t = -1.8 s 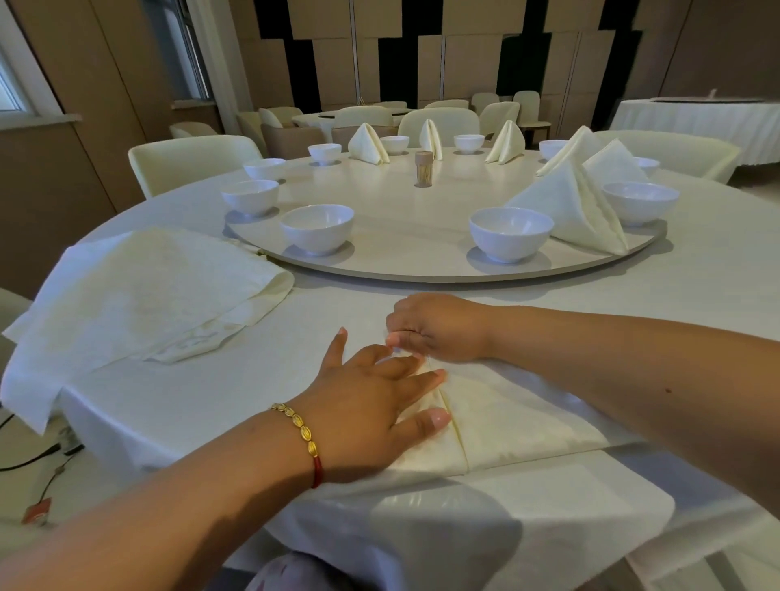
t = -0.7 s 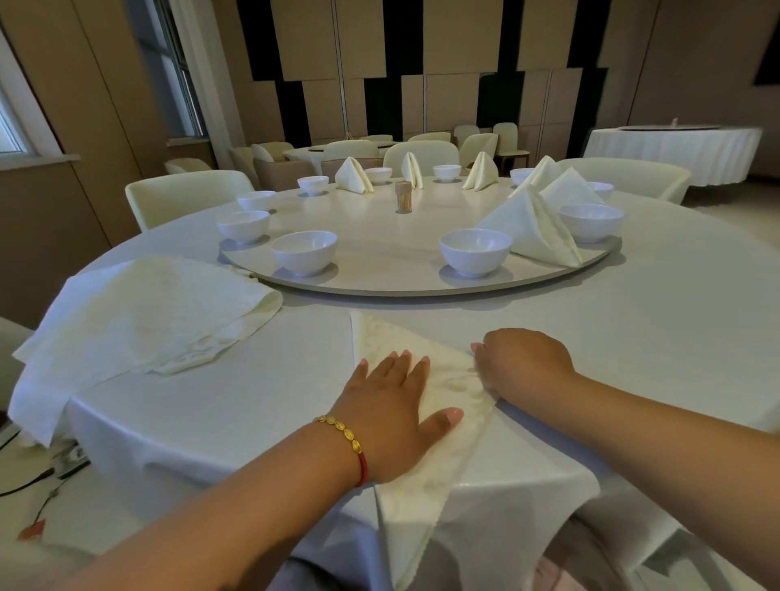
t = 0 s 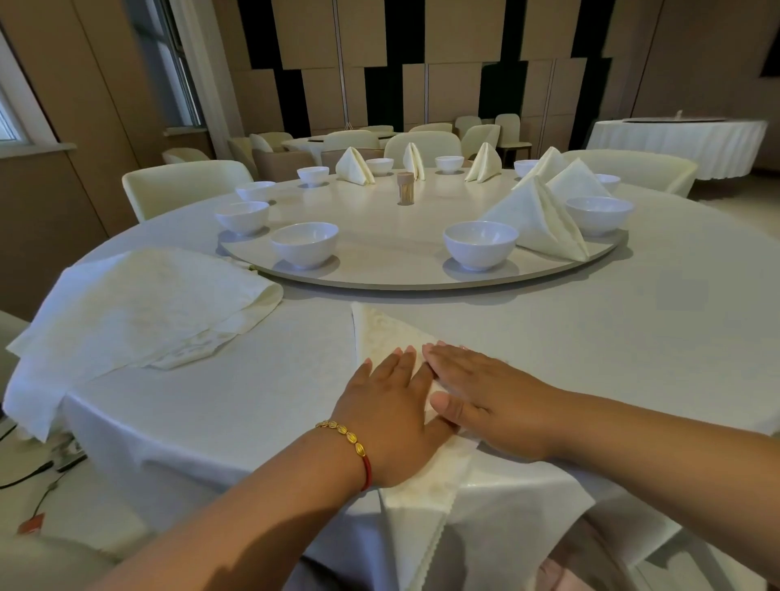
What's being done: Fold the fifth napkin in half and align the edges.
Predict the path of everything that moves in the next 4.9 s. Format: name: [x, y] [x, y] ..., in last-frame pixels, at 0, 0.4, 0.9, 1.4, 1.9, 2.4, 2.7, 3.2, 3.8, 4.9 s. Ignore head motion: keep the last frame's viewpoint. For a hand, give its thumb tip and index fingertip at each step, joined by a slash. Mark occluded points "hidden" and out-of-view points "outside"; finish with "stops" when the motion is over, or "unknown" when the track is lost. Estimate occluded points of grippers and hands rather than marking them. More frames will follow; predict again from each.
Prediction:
cream cloth napkin: [429, 451] [425, 435] [419, 435] [415, 439] [412, 346] [402, 349] [402, 348] [404, 347] [411, 344] [385, 359]
left hand: [457, 409]/[441, 346] [425, 376]/[409, 336] [399, 414]/[408, 360] [391, 485]/[417, 408] [381, 327]/[364, 366] [356, 315]/[355, 341] [353, 321]/[356, 343] [357, 320]/[350, 329] [407, 353]/[388, 314] [381, 327]/[378, 302]
right hand: [428, 398]/[419, 343] [437, 407]/[417, 351] [438, 407]/[415, 353] [446, 412]/[414, 355] [454, 371]/[453, 373] [430, 327]/[452, 351] [428, 326]/[445, 335] [435, 327]/[453, 345] [432, 327]/[449, 341] [404, 373]/[390, 334]

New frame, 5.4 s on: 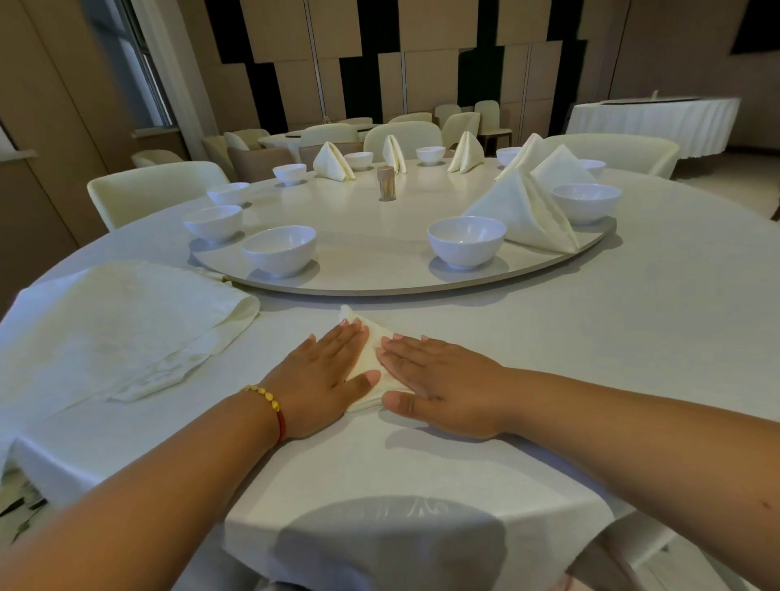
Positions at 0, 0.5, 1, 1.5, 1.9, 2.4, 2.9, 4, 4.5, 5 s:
cream cloth napkin: [370, 362] [401, 362] [367, 375] [358, 368] [367, 331] [421, 230] [383, 213] [407, 187] [417, 198] [420, 203]
left hand: [375, 372]/[368, 324] [381, 389]/[369, 329] [376, 381]/[367, 325] [365, 411]/[365, 388] [364, 341]/[360, 354] [336, 276]/[340, 289] [377, 294]/[361, 276] [406, 206]/[409, 218] [406, 214]/[412, 232] [410, 206]/[415, 230]
right hand: [387, 398]/[376, 347] [454, 398]/[431, 339] [415, 442]/[392, 357] [404, 437]/[390, 365] [374, 376]/[387, 346] [435, 217]/[467, 235] [399, 203]/[404, 211] [405, 251]/[399, 220] [414, 252]/[423, 248] [419, 250]/[429, 247]

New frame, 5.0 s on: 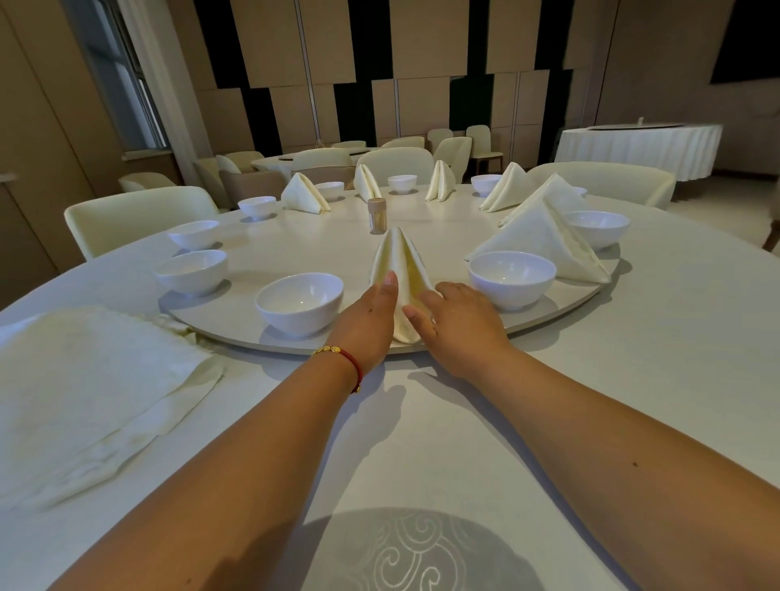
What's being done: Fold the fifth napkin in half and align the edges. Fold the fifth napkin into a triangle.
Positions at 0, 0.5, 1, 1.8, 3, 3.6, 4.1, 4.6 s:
cream cloth napkin: [402, 278] [501, 265] stops
cream patterned cloth napkin: [83, 392] [83, 392] [83, 392] [83, 392] [66, 373] [153, 435] [318, 519] [277, 487]
left hand: [395, 261]/[403, 280] [360, 331]/[344, 375] [385, 337]/[397, 371] [318, 360]/[318, 335] [56, 451]/[21, 483] [361, 381]/[360, 399] [348, 506]/[332, 511] outside
right hand: [407, 305]/[419, 297] [406, 296]/[420, 289] [381, 312]/[391, 309] [332, 401]/[345, 339] [347, 390]/[380, 349] [374, 409]/[379, 387] outside/[419, 553] outside

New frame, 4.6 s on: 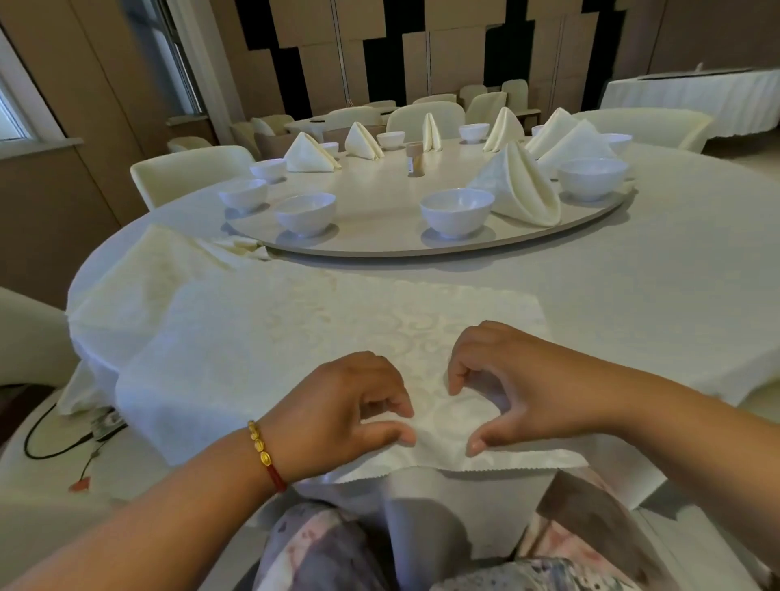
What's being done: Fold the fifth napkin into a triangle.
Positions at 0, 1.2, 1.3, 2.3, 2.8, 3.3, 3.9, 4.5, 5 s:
cream patterned cloth napkin: [335, 347] [335, 328] [356, 325] [316, 252] [301, 256] [313, 264] [310, 261] [315, 261] [340, 263]
left hand: [421, 434]/[411, 416] [370, 381]/[359, 380] [356, 347]/[346, 350] [299, 217]/[294, 198] [299, 307]/[298, 315] [248, 280]/[228, 266] [320, 314]/[324, 318] [343, 337]/[340, 331] [338, 320]/[336, 329]
right hand: [460, 454]/[449, 392] [473, 327]/[489, 326] [459, 296]/[477, 297] [353, 211]/[350, 190] [354, 354]/[379, 343] [395, 280]/[455, 287] [389, 343]/[402, 340] [387, 330]/[406, 331] [456, 302]/[464, 287]

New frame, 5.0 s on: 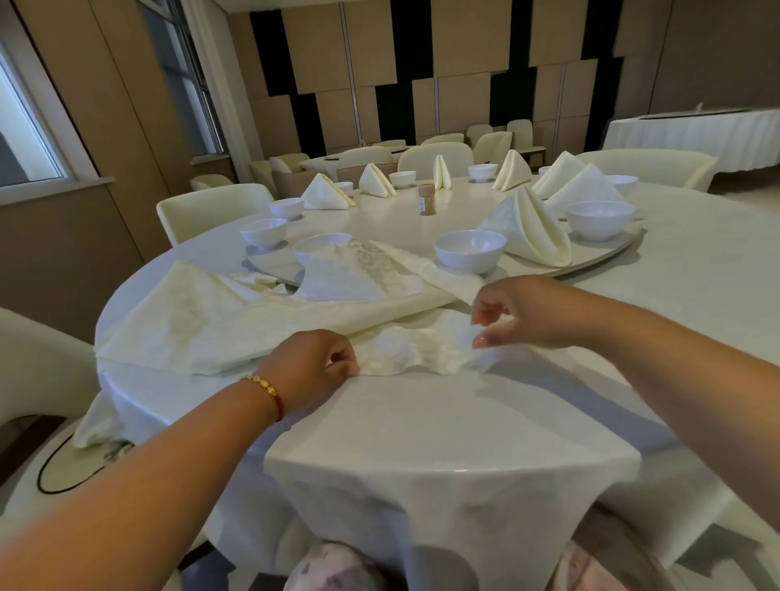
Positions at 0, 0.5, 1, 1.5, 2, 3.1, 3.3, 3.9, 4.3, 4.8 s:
cream patterned cloth napkin: [360, 307] [357, 309] [386, 320] [382, 351] [378, 353] [425, 379] [435, 375] [434, 379] [450, 383] [455, 390]
left hand: [355, 360]/[353, 369] [333, 355]/[334, 354] [364, 387]/[354, 394] [298, 366]/[299, 362] [273, 365]/[254, 384] [389, 388]/[417, 398] [386, 368]/[392, 383] [406, 363]/[379, 394] [407, 367]/[411, 396] [397, 342]/[382, 369]
right hand: [472, 345]/[479, 330] [380, 365]/[397, 364] [454, 369]/[453, 348] [448, 417]/[457, 399] [371, 540]/[345, 464] [457, 309]/[455, 335] [488, 283]/[519, 289] [485, 407]/[506, 402] [527, 403]/[556, 420] [526, 338]/[546, 351]

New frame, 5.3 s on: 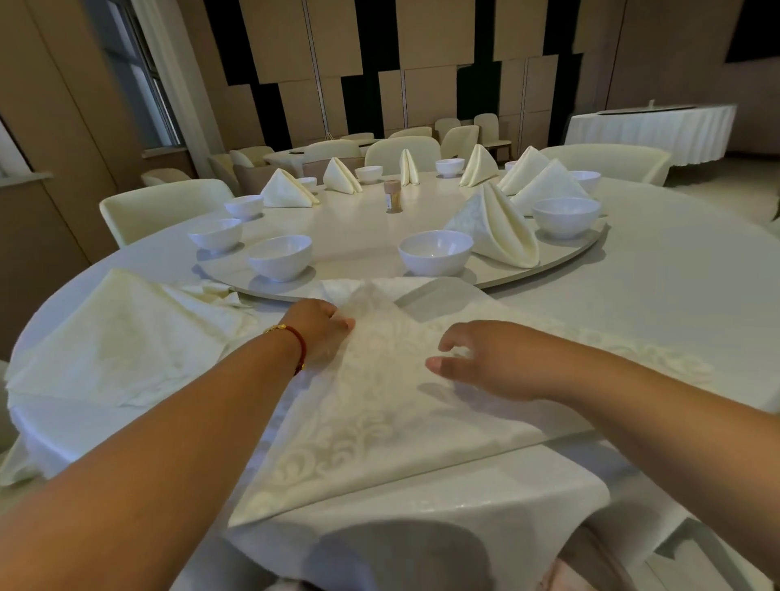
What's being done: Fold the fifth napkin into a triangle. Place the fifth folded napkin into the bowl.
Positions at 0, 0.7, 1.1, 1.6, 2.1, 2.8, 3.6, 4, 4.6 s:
cream patterned cloth napkin: [408, 390] [404, 355] [402, 359] [407, 409] [403, 406] [397, 378] [390, 381] [385, 376] [391, 365]
left hand: [349, 318]/[336, 334] [358, 281]/[335, 280] [358, 291]/[334, 289] [361, 309]/[350, 321] [352, 302]/[346, 310] [340, 259]/[337, 273] [343, 287]/[331, 266] [344, 293]/[320, 266] [413, 424]/[385, 363]
right hand: [423, 359]/[436, 346] [393, 412]/[387, 369] [427, 417]/[431, 429] [424, 442]/[433, 420] [427, 370]/[439, 368] [443, 313]/[465, 300] [411, 351]/[414, 317] [409, 377]/[407, 335] [418, 398]/[412, 344]

